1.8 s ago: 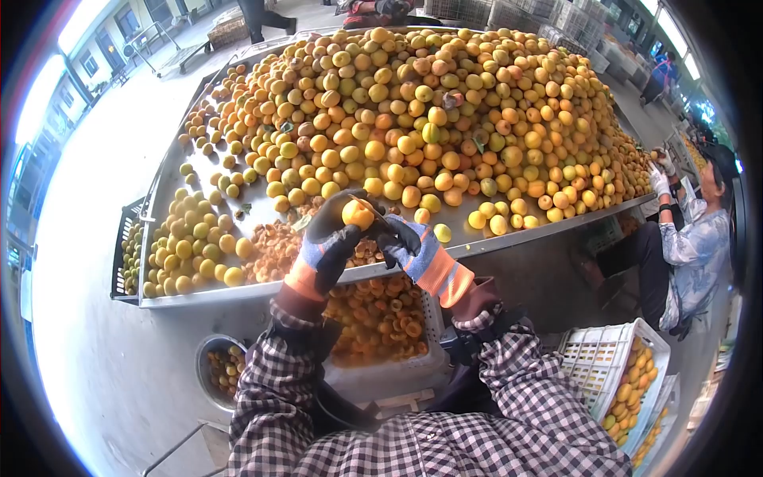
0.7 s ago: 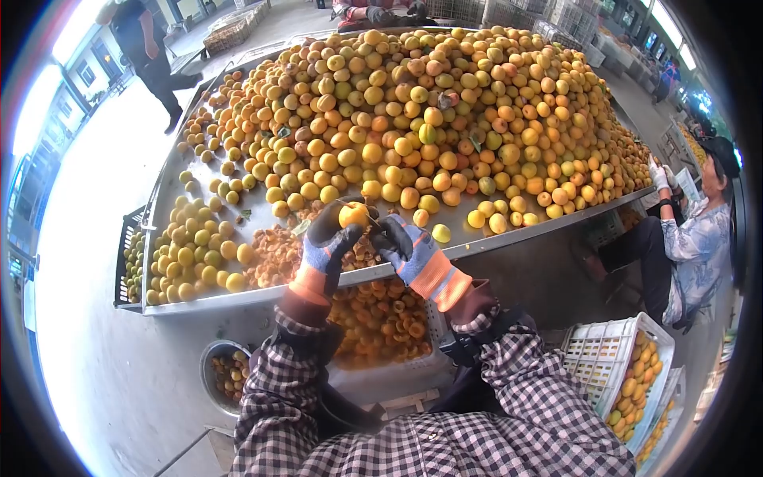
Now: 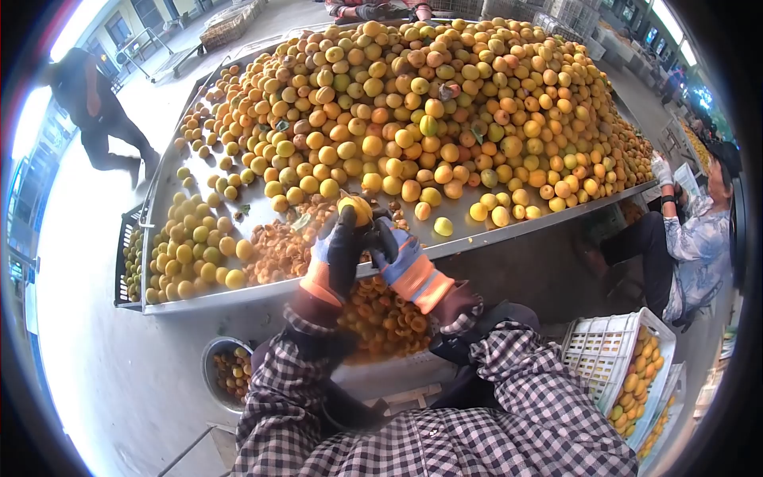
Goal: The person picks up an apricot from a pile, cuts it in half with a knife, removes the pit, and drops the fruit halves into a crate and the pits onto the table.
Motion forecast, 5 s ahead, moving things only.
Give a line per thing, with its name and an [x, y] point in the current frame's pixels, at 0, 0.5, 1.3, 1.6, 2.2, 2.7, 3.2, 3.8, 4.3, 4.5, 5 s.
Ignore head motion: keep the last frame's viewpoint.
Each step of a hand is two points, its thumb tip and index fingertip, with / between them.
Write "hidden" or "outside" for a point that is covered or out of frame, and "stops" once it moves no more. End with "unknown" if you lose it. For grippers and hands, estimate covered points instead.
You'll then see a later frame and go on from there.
curved knife: [368, 212] [373, 211] [382, 211] [378, 213] [396, 203] [390, 215] [473, 178] [459, 166] [459, 161] [437, 192] [459, 159]
yellow-orange apricot: [354, 211] [360, 212] [370, 214] [364, 214] [362, 238] [363, 221] [384, 239] [389, 233] [371, 234] [363, 234] [347, 234]
left hand: [348, 210]/[367, 210] [350, 210]/[369, 210] [369, 220]/[365, 199] [370, 219]/[360, 202] [358, 234]/[369, 207] [367, 223]/[364, 207] [396, 251]/[395, 232] [398, 248]/[390, 221] [398, 245]/[390, 220] [389, 239]/[391, 222] [352, 233]/[351, 217]
right hand: [371, 245]/[371, 227] [374, 241]/[373, 225] [374, 240]/[386, 199] [369, 241]/[369, 206] [387, 217]/[381, 200] [377, 233]/[368, 207] [438, 177]/[432, 160] [425, 171]/[424, 160] [435, 163]/[431, 166] [435, 166]/[424, 184] [441, 156]/[441, 159]

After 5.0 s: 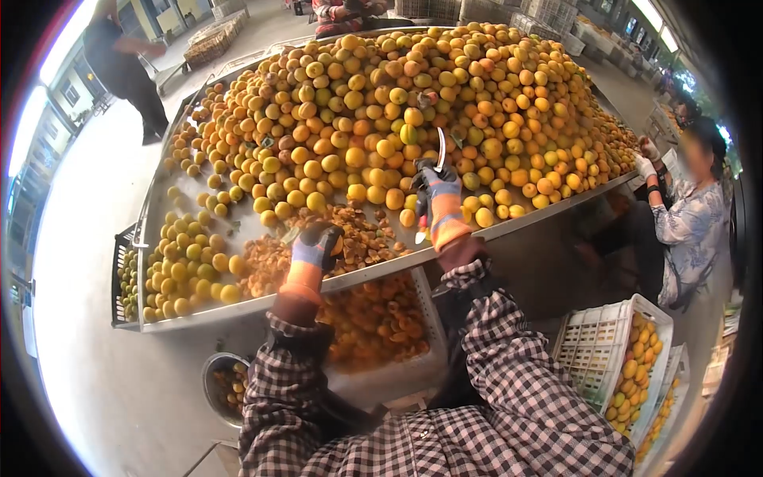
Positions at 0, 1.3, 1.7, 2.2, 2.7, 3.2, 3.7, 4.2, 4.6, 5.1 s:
curved knife: [439, 165] [362, 215] [362, 226] [358, 233] [355, 235] [354, 231] [351, 228] [352, 229] [355, 229] [359, 228]
left hand: [340, 243]/[337, 228] [338, 229]/[345, 208] [351, 236]/[350, 209] [352, 245]/[352, 218] [337, 240]/[346, 216] [342, 235]/[341, 210] [333, 224]/[340, 214] [330, 221]/[351, 227] [329, 221]/[347, 223] [348, 232]/[351, 228]
right hand: [421, 163]/[421, 166] [370, 237]/[367, 222] [371, 249]/[362, 234] [359, 254]/[347, 234] [354, 255]/[346, 230] [358, 254]/[355, 235] [355, 255]/[356, 241] [348, 256]/[351, 238] [353, 254]/[365, 221] [353, 254]/[344, 217]

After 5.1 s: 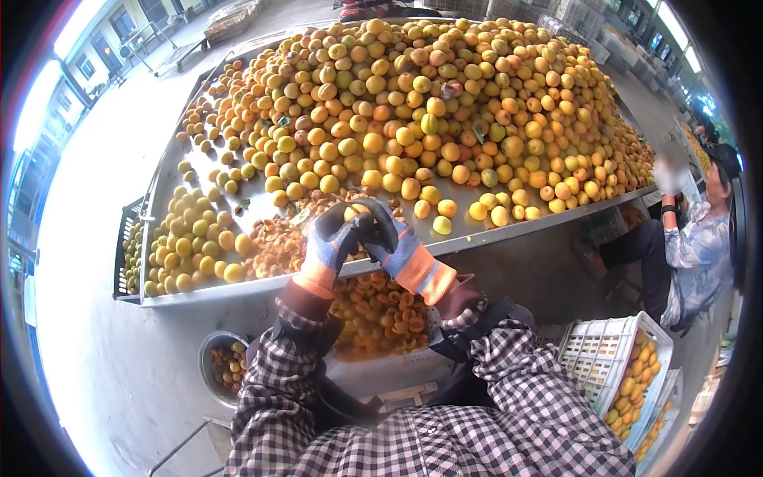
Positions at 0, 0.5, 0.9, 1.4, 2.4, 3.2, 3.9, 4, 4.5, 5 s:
curved knife: [373, 216] [396, 193] [398, 200] [394, 202] [440, 167] [444, 178] [449, 183] [445, 189] [396, 186] [381, 207]
yellow-orange apricot: [447, 207] [447, 207] [447, 207] [447, 207] hidden hidden hidden hidden [366, 215] [351, 207]
left hand: [362, 218]/[364, 214] [357, 227]/[368, 202] [359, 228]/[359, 190] [363, 227]/[363, 206] [395, 242]/[395, 233] [389, 238]/[393, 223] [367, 239]/[370, 224] [389, 258]/[395, 245] [381, 233]/[367, 199] [349, 213]/[358, 196]
right hand: [364, 242]/[359, 203] [387, 214]/[381, 190] [385, 232]/[376, 209] [382, 209]/[384, 188] [411, 178]/[407, 162] [434, 166]/[421, 173] [444, 198]/[455, 182] [443, 211]/[452, 189] [379, 213]/[381, 201] [382, 228]/[381, 212]

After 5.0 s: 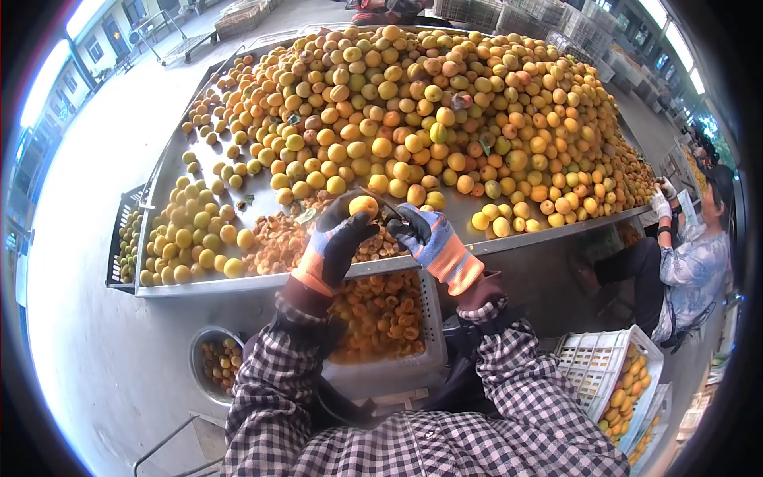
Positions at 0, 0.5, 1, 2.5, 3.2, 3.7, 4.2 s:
curved knife: [392, 210] [387, 217] [381, 223] [376, 218] [382, 215] [387, 214] [413, 208]
left hand: [362, 214]/[371, 198] [366, 215]/[378, 207] [376, 228]/[376, 207] [360, 210]/[367, 205] [366, 207]/[372, 209] [363, 219]/[373, 210] [368, 228]/[370, 202]
right hand: [392, 230]/[391, 215] [388, 240]/[384, 225] [377, 248]/[372, 226] [371, 240]/[375, 229] [377, 239]/[386, 202] [378, 233]/[380, 198] [411, 227]/[398, 209]

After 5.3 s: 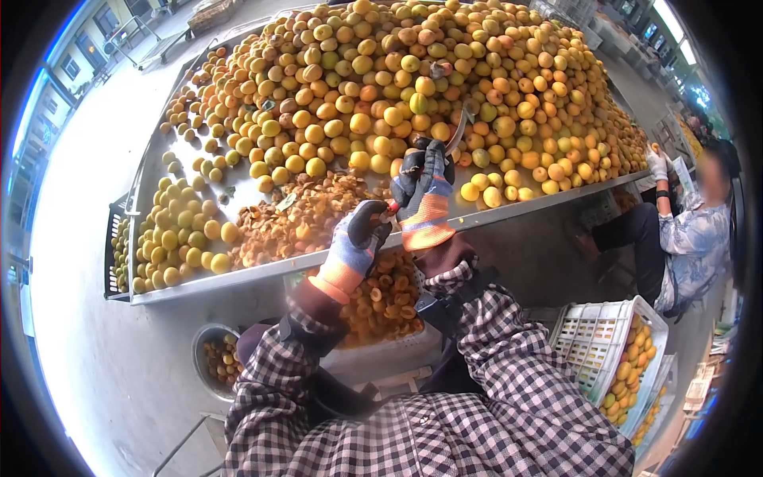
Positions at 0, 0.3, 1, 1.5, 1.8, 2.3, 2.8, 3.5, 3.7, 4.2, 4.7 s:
curved knife: [451, 145] [435, 168] [365, 181] [416, 156] [411, 172] [371, 194] [363, 198] [364, 211] [360, 212] hidden hidden
yellow-orange apricot: [412, 189] [412, 189] [412, 189] [412, 189] [411, 187] [350, 198] [339, 196] [344, 200] [345, 202] [347, 205] [332, 201]
left hand: [387, 229]/[385, 206] [378, 227]/[381, 205] [344, 202]/[344, 176] [374, 245]/[386, 233] [391, 251]/[399, 235] [360, 203]/[356, 187] [352, 209]/[343, 177] [354, 219]/[346, 186] [354, 223]/[345, 191] [356, 222]/[347, 189] [341, 201]/[342, 186]
right hand: [437, 142]/[419, 143] [428, 153]/[412, 155] [348, 206]/[356, 192] [401, 178]/[407, 163] [410, 190]/[418, 168] [359, 205]/[366, 185] [365, 219]/[364, 202] [366, 229]/[356, 210] [361, 231]/[352, 208] [353, 233]/[343, 206] [345, 231]/[333, 207]

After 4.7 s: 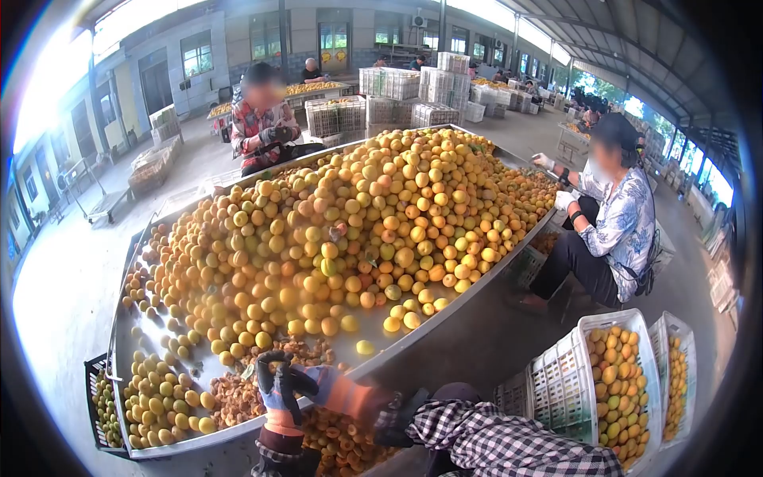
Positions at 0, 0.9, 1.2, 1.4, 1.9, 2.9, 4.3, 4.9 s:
curved knife: hidden [295, 362] [291, 359] [292, 360] [291, 357] hidden [349, 308] [332, 316]
yellow-orange apricot: [275, 368] [276, 363] [275, 364] [277, 361] [282, 360] [286, 359] [315, 374] hidden
left hand: [283, 366]/[281, 355] [280, 365]/[285, 351] [279, 367]/[281, 353] [273, 362]/[283, 351] [277, 360]/[293, 354] [288, 363]/[285, 351] [326, 379]/[326, 363] [325, 376]/[325, 369]
right hand: [295, 385]/[281, 370] [297, 379]/[289, 363] [299, 383]/[289, 364] [294, 380]/[287, 360] [293, 377]/[293, 366] [297, 378]/[290, 350] [331, 316]/[319, 317] [316, 324]/[309, 324]

